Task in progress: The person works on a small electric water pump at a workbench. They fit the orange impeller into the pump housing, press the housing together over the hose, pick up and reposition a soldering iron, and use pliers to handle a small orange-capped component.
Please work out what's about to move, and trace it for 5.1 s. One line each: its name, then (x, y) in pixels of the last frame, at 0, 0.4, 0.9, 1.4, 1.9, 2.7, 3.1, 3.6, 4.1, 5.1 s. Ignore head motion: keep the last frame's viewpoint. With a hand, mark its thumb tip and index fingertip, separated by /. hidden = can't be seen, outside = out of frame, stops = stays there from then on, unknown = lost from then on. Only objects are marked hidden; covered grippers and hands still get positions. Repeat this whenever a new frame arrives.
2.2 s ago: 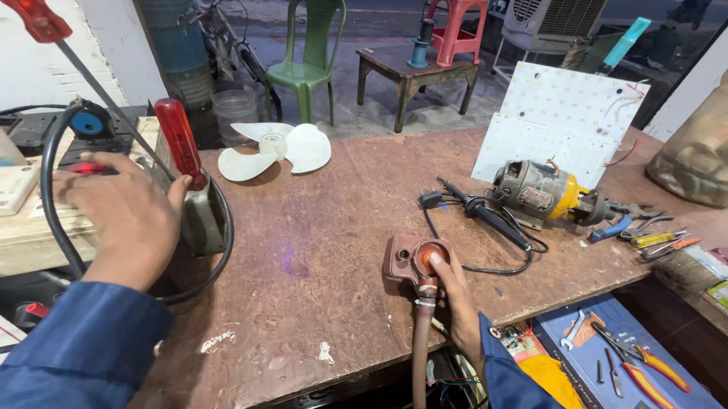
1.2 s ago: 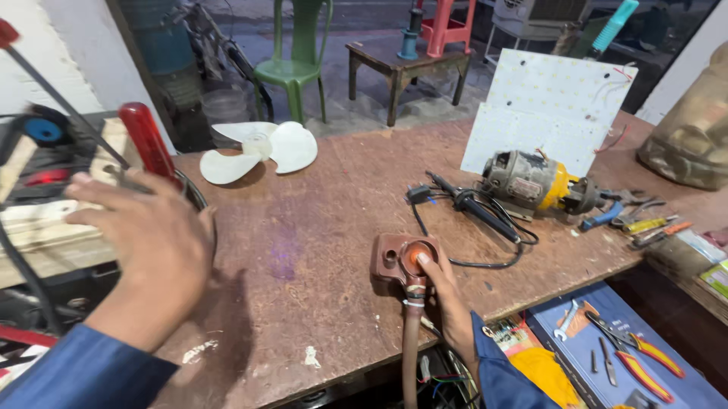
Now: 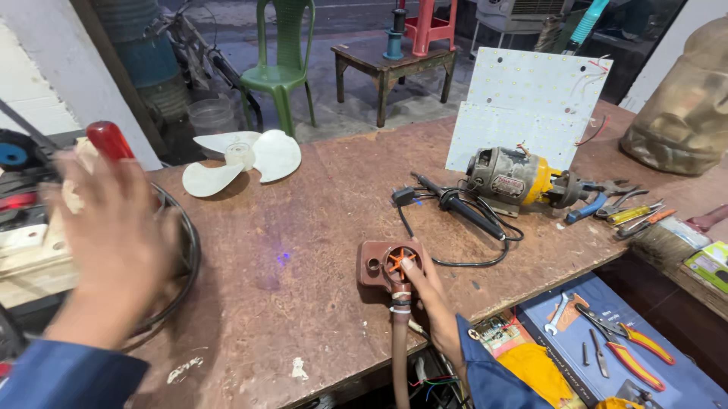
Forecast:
brown water pump with orange impeller and hose: (388, 267) (389, 269) (398, 286) (399, 286) (390, 272) (391, 269) (386, 276) (388, 268) stops
black soldering iron: (462, 208) (462, 208) (462, 208) (439, 220) (427, 233) (440, 228) (448, 226) (446, 222) stops
black power plug: (404, 197) (404, 197) (407, 203) (349, 220) (350, 239) (389, 236) (400, 245) (390, 236) stops
left hand: (168, 217)/(124, 168) (350, 209)/(341, 185) (405, 209)/(416, 187) (344, 231)/(346, 211) (331, 254)/(340, 229) (367, 259)/(387, 230) (380, 258)/(391, 243) (393, 247)/(392, 224) (390, 253)/(394, 235) (392, 240)/(399, 228)
right hand: (409, 263)/(405, 245) (411, 268)/(405, 249) (404, 310)/(422, 253) (398, 319)/(421, 247) (380, 294)/(402, 247) (382, 280)/(386, 247) (385, 270)/(380, 255) (386, 265)/(385, 254) (388, 264)/(384, 248) (390, 264)/(381, 257)

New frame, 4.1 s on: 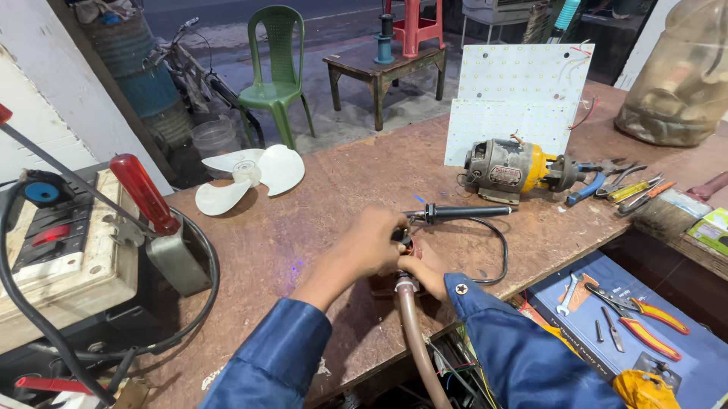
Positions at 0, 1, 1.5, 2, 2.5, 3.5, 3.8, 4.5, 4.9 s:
left hand: (397, 251)/(401, 234) (399, 239)/(404, 226) (393, 227)/(385, 206) (387, 232)/(387, 214) (400, 239)/(404, 222) (403, 242)/(404, 226) (404, 246)/(407, 231) (404, 255)/(398, 206) (399, 258)/(394, 212)
right hand: (397, 262)/(392, 248) (399, 263)/(390, 257) (395, 261)/(395, 250) (390, 256)/(387, 268) (393, 253)/(389, 249) (396, 256)/(394, 253) (401, 258)/(401, 247) (413, 228)/(398, 250) (397, 234)/(394, 247)

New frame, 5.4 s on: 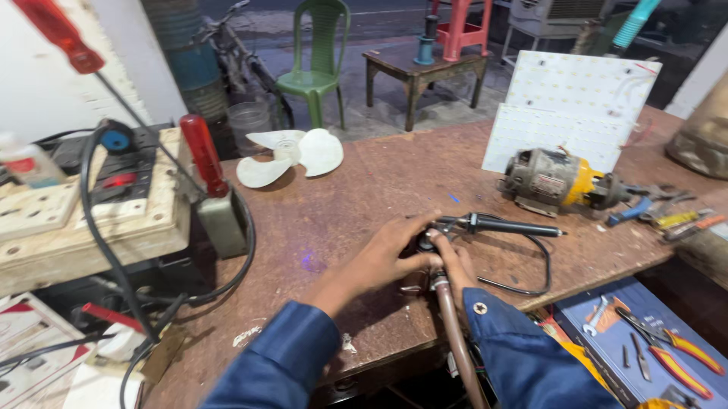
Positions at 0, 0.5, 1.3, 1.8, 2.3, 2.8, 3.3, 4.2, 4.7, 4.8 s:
brown water pump with orange impeller and hose: (430, 264) (418, 264) stops
left hand: (437, 263)/(438, 214) (201, 197)/(128, 173) (182, 214)/(136, 180) (371, 260)/(358, 226) (384, 295)/(371, 262) (385, 297)/(374, 263) stops

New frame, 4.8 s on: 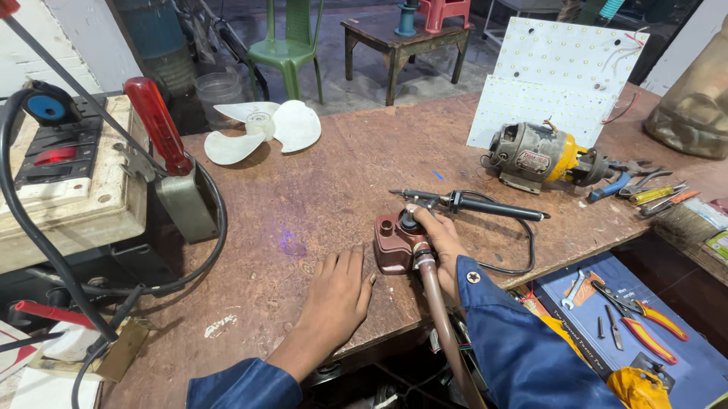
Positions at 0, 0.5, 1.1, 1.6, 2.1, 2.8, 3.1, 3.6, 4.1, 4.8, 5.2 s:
left hand: (369, 282)/(359, 247) (369, 280)/(360, 247) (372, 269)/(366, 234) (390, 255)/(386, 211) (384, 256)/(377, 214) (166, 186)/(88, 157) (130, 190)/(46, 171) (140, 190)/(60, 173) (132, 197)/(54, 180) (136, 196)/(60, 176) (305, 211)/(264, 173)

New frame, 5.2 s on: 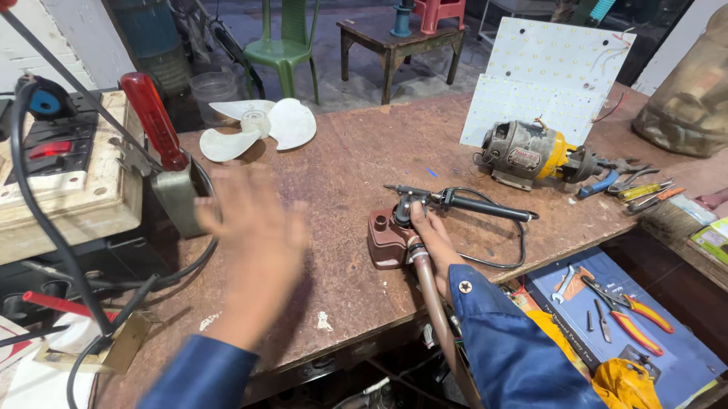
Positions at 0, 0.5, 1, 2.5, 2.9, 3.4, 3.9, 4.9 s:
brown water pump with orange impeller and hose: (394, 237) (411, 236) (399, 232) (397, 232) (398, 233) (399, 234) (409, 235) (413, 231)
black power plug: (405, 211) (415, 206) (397, 193) (379, 200) hidden hidden hidden hidden
left hand: (300, 206)/(259, 169) (405, 220)/(407, 199) (382, 190)/(373, 174) (386, 197)/(379, 192) (378, 194)/(374, 197) (390, 197)/(388, 188) (398, 220)/(404, 214) (400, 208)/(399, 207)
right hand: (417, 208)/(410, 209) (429, 211)/(409, 214) (430, 209)/(406, 207) (419, 220)/(420, 219) (416, 222)/(419, 223) (423, 223)/(412, 224) (426, 219)/(407, 227) (425, 215)/(407, 222)

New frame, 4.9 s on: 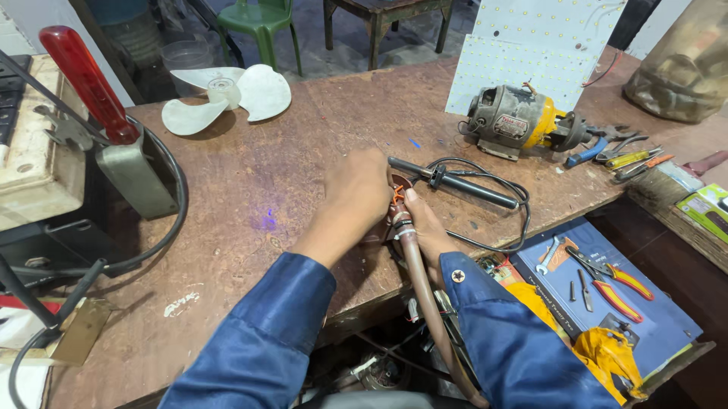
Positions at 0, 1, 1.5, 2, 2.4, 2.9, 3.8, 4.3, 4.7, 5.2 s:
brown water pump with orange impeller and hose: (396, 206) (390, 214) (389, 211) (394, 211) (393, 202) (385, 199) (310, 182) (311, 179) (310, 189) (311, 169)
left hand: (381, 182)/(380, 180) (387, 192)/(385, 186) (386, 191)/(384, 187) (390, 188)/(386, 183) (388, 220)/(378, 180) (389, 218)/(347, 172) (311, 194)/(270, 184) (381, 220)/(304, 176) (403, 251)/(325, 194) (331, 219)/(299, 166)
right hand: (408, 189)/(390, 196) (408, 187)/(401, 173) (410, 189)/(402, 173) (412, 188)/(404, 173) (415, 189)/(405, 178) (411, 205)/(411, 184) (412, 230)/(417, 201) (450, 215)/(458, 200) (452, 217)/(448, 208) (447, 221)/(442, 211)

